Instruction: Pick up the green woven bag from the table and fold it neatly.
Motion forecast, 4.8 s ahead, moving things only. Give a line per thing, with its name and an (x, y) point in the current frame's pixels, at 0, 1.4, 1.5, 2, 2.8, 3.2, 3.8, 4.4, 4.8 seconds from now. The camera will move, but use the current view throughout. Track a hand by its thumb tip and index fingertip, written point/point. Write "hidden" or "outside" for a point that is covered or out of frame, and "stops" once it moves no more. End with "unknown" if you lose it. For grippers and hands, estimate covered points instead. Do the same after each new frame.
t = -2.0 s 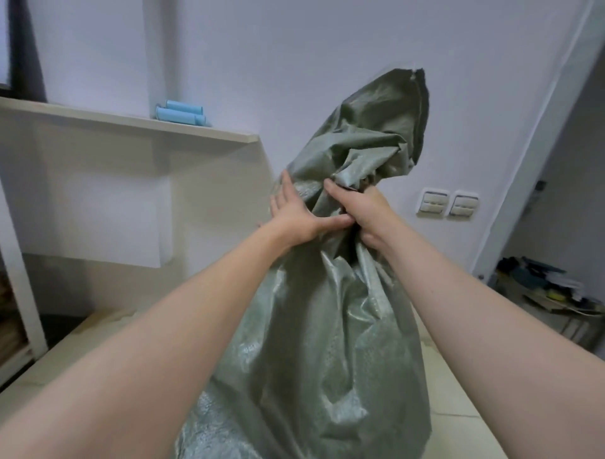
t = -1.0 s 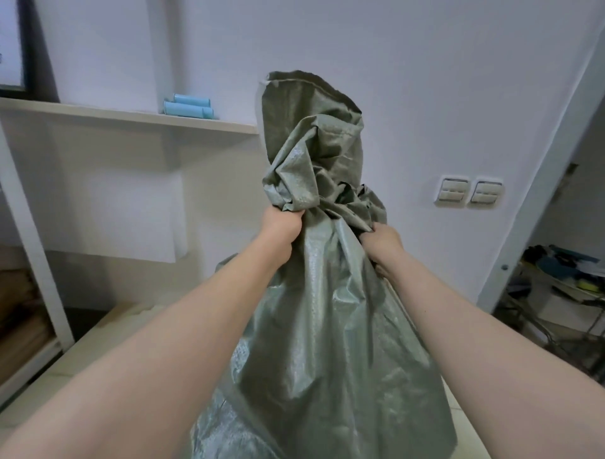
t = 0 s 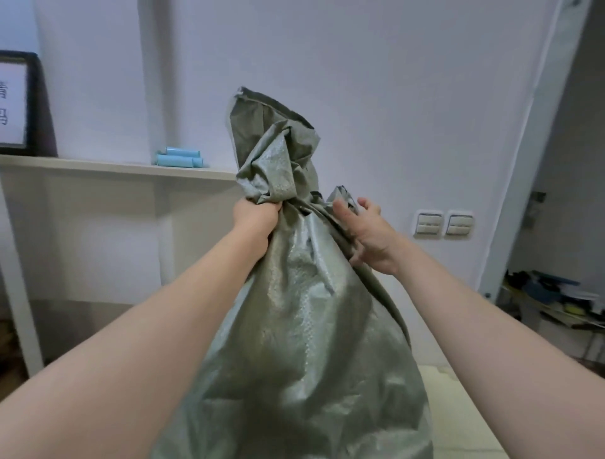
green woven bag: (302, 317) (319, 397) (311, 399) (314, 319) (324, 372) (306, 377) (285, 325) (283, 348) (282, 342)
left hand: (282, 193)/(269, 195) (278, 278)/(275, 289) (274, 278)/(272, 288) (280, 190)/(275, 200) (344, 282)/(321, 239) (293, 277)/(271, 243) (278, 202)/(240, 184) (269, 240)/(243, 219) (268, 232)/(239, 212)
right hand: (326, 199)/(353, 199) (319, 327)/(355, 288) (332, 303)/(351, 298) (359, 191)/(351, 190) (329, 247)/(329, 265) (345, 328)/(372, 286) (345, 244)/(332, 239) (335, 286)/(358, 242) (340, 269)/(328, 266)

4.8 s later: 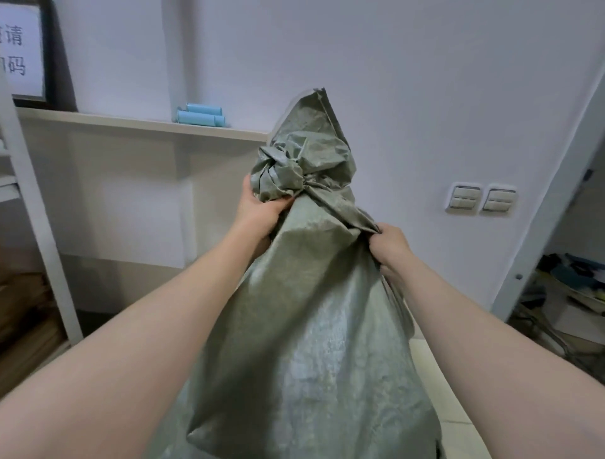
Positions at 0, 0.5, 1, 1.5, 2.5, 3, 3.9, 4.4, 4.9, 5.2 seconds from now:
green woven bag: (307, 312) (294, 295) (303, 360) (297, 347) (325, 276) (339, 312) (288, 325) (289, 253) (283, 298) (280, 299)
left hand: (297, 198)/(266, 175) (278, 177)/(237, 162) (293, 207)/(244, 204) (295, 291)/(236, 212) (276, 168)/(279, 171) (378, 268)/(315, 225) (287, 245)/(271, 240) (296, 163)/(278, 167) (293, 240)/(289, 240) (317, 236)/(295, 243)
right hand: (370, 242)/(357, 238) (363, 224)/(349, 219) (313, 268)/(311, 279) (345, 259)/(350, 260) (384, 188)/(385, 188) (360, 239)/(361, 249) (335, 277)/(336, 254) (361, 195)/(351, 191) (304, 267)/(315, 260) (294, 267)/(327, 256)

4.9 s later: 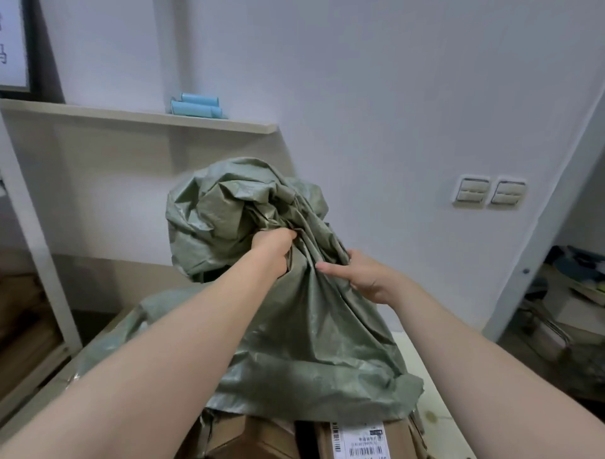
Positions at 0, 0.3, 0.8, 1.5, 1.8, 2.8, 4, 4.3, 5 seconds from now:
green woven bag: (288, 298) (285, 299) (281, 294) (294, 291) (282, 292) (273, 316) (294, 282) (310, 303) (322, 290)
left hand: (298, 237)/(293, 237) (324, 233)/(300, 240) (334, 227)/(319, 192) (351, 291)/(297, 208) (350, 271)/(280, 214) (307, 261)/(295, 252) (307, 226)/(295, 221) (324, 243)/(308, 240) (345, 270)/(335, 251)
right hand: (311, 266)/(321, 258) (300, 266)/(333, 253) (340, 259)/(340, 268) (367, 222)/(359, 213) (345, 228)/(338, 224) (360, 276)/(354, 280) (368, 254)/(361, 239) (362, 261)/(352, 251) (381, 268)/(388, 260)

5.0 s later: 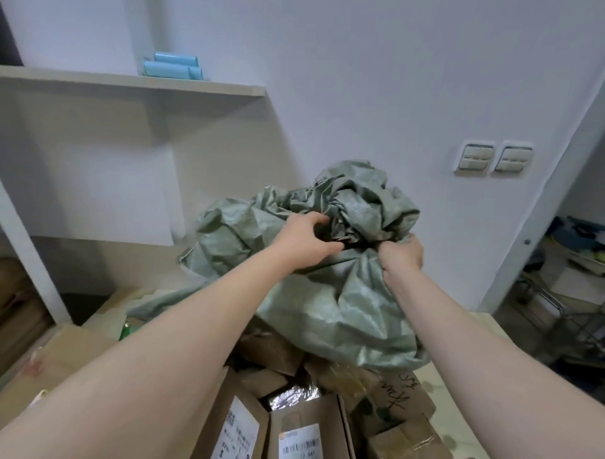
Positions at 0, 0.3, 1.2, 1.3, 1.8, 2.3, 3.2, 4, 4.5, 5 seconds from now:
green woven bag: (317, 265) (340, 263) (336, 294) (337, 299) (352, 281) (347, 273) (340, 268) (348, 220) (342, 196) (338, 179)
left hand: (341, 244)/(330, 224) (289, 280)/(265, 257) (327, 263)/(323, 264) (330, 270)/(324, 266) (262, 265)/(253, 268) (298, 260)/(281, 260) (289, 273)/(286, 277) (298, 207)/(306, 215) (298, 185)/(300, 192) (280, 171)/(293, 177)
right hand: (380, 241)/(386, 233) (414, 245)/(422, 234) (327, 257)/(334, 269) (330, 270)/(338, 282) (369, 276)/(372, 280) (365, 280)/(367, 288) (363, 285)/(361, 291) (373, 235)/(375, 234) (371, 217)/(378, 213) (375, 201)/(379, 194)

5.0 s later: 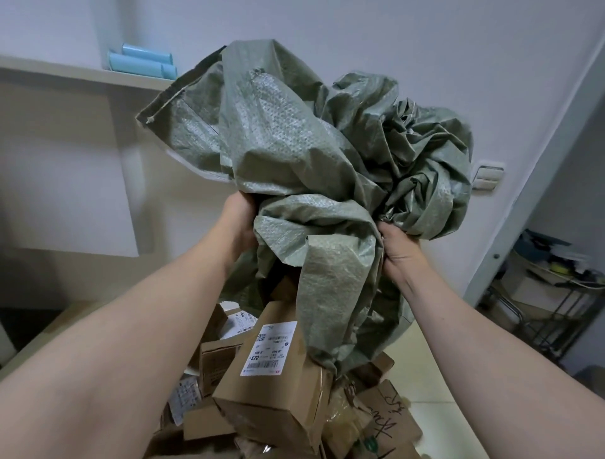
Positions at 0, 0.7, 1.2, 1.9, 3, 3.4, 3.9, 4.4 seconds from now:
green woven bag: (321, 194) (313, 272) (282, 326) (281, 341) (292, 287) (285, 278) (288, 324) (278, 316)
left hand: (261, 184)/(274, 190) (341, 177)/(264, 152) (251, 278)/(213, 244) (233, 304)/(232, 301) (247, 233)/(230, 210) (241, 217)/(213, 195) (235, 261)/(227, 245) (243, 270)/(226, 249)
right hand: (360, 219)/(363, 211) (343, 251)/(366, 238) (293, 275)/(291, 289) (311, 267)/(318, 273) (349, 211)/(348, 176) (353, 203)/(351, 183) (325, 289)/(325, 299) (331, 273)/(329, 283)

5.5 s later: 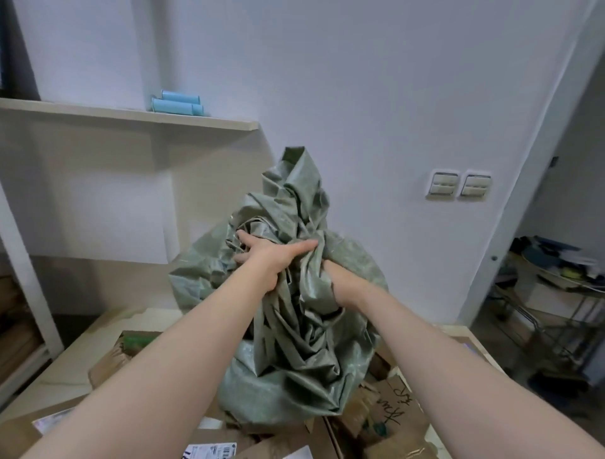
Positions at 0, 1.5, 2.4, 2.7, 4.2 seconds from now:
green woven bag: (288, 293) (290, 197) (267, 278) (281, 278) (305, 352)
left hand: (320, 236)/(236, 233) (270, 178)/(246, 155) (240, 239)/(181, 263) (240, 224)/(161, 216) (277, 319)/(258, 246)
right hand: (315, 284)/(311, 268) (344, 181)/(339, 188) (323, 294)/(345, 273) (367, 243)/(376, 249) (401, 347)/(394, 339)

